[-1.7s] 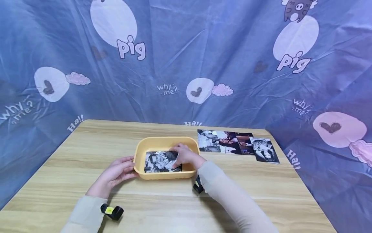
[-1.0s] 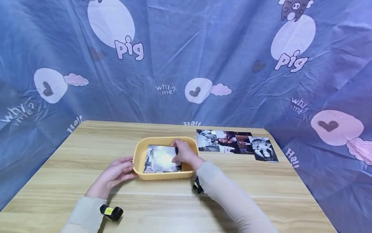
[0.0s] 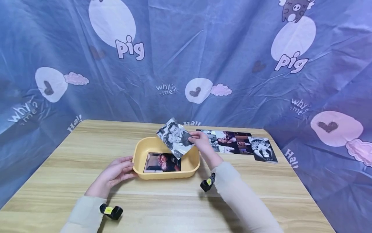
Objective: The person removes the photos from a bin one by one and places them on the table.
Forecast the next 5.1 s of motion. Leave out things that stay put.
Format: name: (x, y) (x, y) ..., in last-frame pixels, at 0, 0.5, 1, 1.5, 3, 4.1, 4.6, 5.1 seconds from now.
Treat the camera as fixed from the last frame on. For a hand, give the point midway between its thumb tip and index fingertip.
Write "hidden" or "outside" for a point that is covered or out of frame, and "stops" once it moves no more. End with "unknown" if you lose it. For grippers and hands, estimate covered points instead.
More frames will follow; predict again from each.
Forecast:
black-and-white photo of a couple: (176, 138) (204, 136) (220, 155) (213, 162) stops
right hand: (192, 137) (220, 142) (233, 163) (227, 169) (177, 146) (171, 163) stops

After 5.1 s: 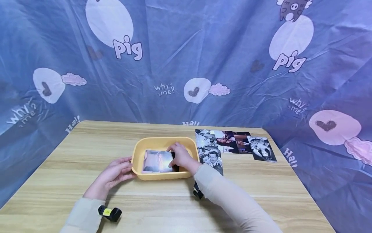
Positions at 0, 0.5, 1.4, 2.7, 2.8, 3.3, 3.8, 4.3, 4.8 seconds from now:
color photo of a red-haired woman: (161, 161) (161, 161) (161, 159) (229, 151) (231, 155) (233, 160) (232, 161) (231, 164) (231, 164)
right hand: (170, 161) (171, 155) (173, 150) (245, 156) (246, 161) (247, 166) (247, 167) (247, 158) (200, 137)

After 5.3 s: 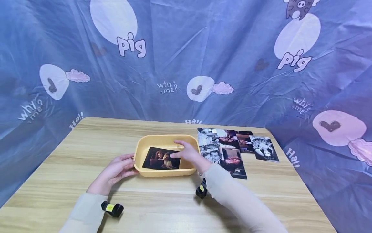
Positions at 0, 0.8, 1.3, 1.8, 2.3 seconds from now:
dark photo of two people: (162, 159) (161, 158) (161, 157) (175, 143) hidden
right hand: (175, 150) (175, 160) (176, 154) (192, 141) unknown

